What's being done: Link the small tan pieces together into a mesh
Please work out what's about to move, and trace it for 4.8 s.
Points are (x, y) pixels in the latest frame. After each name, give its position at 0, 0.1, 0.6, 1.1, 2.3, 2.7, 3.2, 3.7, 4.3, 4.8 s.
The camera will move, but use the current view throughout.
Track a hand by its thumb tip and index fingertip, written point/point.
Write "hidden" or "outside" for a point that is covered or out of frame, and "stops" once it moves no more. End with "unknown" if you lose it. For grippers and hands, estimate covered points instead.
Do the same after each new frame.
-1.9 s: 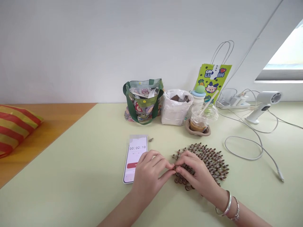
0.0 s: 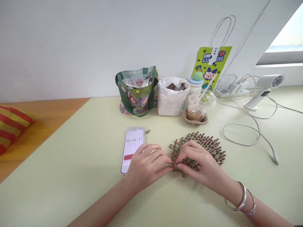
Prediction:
small tan piece: (148, 131) (148, 131) (148, 131) (148, 131) (173, 159) (170, 162) (172, 166) (171, 161) (172, 165) (173, 169)
left hand: (173, 165)/(169, 163) (169, 164)/(167, 165) (166, 165)/(168, 168) (166, 165)/(170, 170) (170, 159)/(168, 158) (170, 160)/(167, 161) (171, 162)/(163, 167) (170, 161)/(165, 162) (169, 161)/(164, 166) (169, 161)/(163, 172)
right hand: (179, 165)/(179, 166) (178, 171)/(179, 171) (177, 173)/(175, 173) (156, 133)/(152, 129) (177, 156)/(179, 159) (177, 163)/(175, 166) (174, 168)/(173, 166) (178, 161)/(177, 160) (174, 165)/(174, 164) (174, 167)/(175, 172)

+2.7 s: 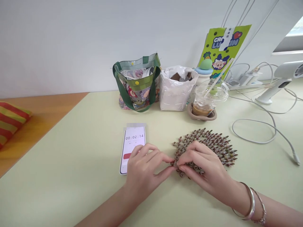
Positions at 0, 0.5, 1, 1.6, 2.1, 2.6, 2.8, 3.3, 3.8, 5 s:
mesh of small tan pieces: (205, 150) (205, 150) (205, 150) (205, 150) (205, 150) (205, 150) (205, 150) (205, 150) (205, 150) (198, 156)
small tan piece: (174, 163) (176, 167) (175, 162) (176, 166) (177, 172) (175, 159) (175, 162) hidden hidden hidden
left hand: (174, 161)/(170, 163) (175, 164)/(166, 169) (175, 162)/(168, 163) (173, 163)/(167, 168) (173, 163)/(167, 175) (172, 159)/(169, 160) (175, 164)/(170, 162) (172, 162)/(172, 162) (170, 162)/(176, 161) (169, 164)/(179, 162)
right hand: (182, 165)/(180, 168) (178, 170)/(177, 168) (184, 163)/(182, 162) (179, 167)/(178, 165) (179, 169)/(180, 174) (182, 161)/(180, 160) (180, 164)/(180, 164) (178, 162)/(178, 165) (219, 134)/(206, 128) (206, 134)/(195, 129)

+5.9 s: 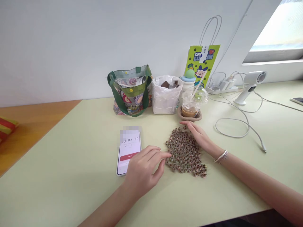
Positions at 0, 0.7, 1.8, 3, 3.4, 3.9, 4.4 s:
mesh of small tan pieces: (185, 152) (185, 154) (181, 153) (173, 149) (173, 153) stops
left hand: (162, 159)/(171, 157) (163, 161)/(171, 162) (162, 161)/(170, 157) (166, 169)/(176, 169) (168, 172)/(175, 174) (169, 174)/(176, 176) (169, 178)/(178, 182)
right hand: (188, 124)/(180, 122) (179, 129)/(169, 131) (185, 144)/(182, 132) (171, 122)/(168, 119) (162, 125)/(157, 129) (167, 130)/(159, 132) (186, 198)/(171, 158)

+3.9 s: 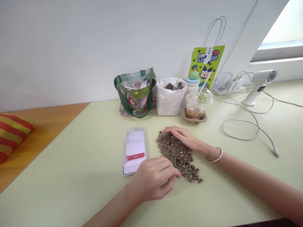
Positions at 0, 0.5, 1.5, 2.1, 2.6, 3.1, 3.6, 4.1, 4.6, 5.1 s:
mesh of small tan pieces: (177, 154) (176, 153) (172, 149) (175, 148) stops
right hand: (172, 131)/(163, 133) (190, 200)/(175, 159) (175, 175)/(163, 152) (188, 141)/(186, 141) (188, 141)/(187, 141) (188, 140)/(187, 140) (188, 141)/(186, 141) (188, 142)/(186, 141) (186, 143)/(183, 143) (186, 144)/(186, 145)

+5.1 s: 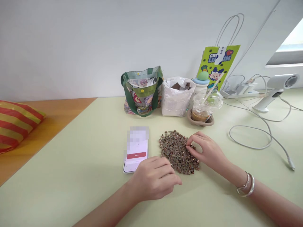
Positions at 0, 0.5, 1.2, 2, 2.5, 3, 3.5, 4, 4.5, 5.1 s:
left hand: (171, 175)/(178, 183) (171, 175)/(178, 182) (176, 167)/(175, 170) (175, 164)/(177, 164) (176, 164)/(176, 164) (177, 165)/(176, 164) (177, 165)/(179, 164) (176, 162)/(177, 164) (177, 165)/(175, 164) (171, 158)/(173, 159)
right hand: (189, 147)/(189, 148) (192, 146)/(190, 148) (183, 172)/(181, 180) (182, 164)/(180, 169) (179, 167)/(180, 168) (182, 167)/(182, 166) (181, 163)/(179, 169) (180, 166)/(180, 168) (182, 165)/(183, 165) (183, 160)/(185, 159)

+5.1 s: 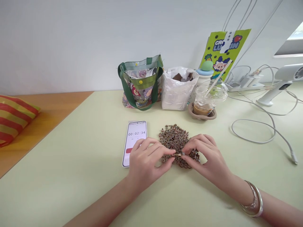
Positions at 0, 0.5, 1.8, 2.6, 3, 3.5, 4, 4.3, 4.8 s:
small tan piece: (178, 154) (179, 160) (180, 166) (181, 165) (180, 165) (180, 165) (181, 163) (180, 165) (182, 163)
left hand: (171, 153)/(173, 154) (175, 157)/(174, 160) (176, 160)/(172, 167) (178, 162)/(174, 167) (178, 161)/(173, 166) (177, 161)/(173, 167) (179, 162)/(176, 163) (180, 162)/(173, 167) (180, 163)/(176, 164)
right hand: (184, 155)/(185, 154) (180, 161)/(180, 159) (181, 166)/(183, 168) (181, 163)/(180, 166) (181, 163)/(180, 167) (180, 165)/(183, 168) (182, 162)/(180, 163) (180, 165)/(184, 169) (182, 163)/(182, 164)

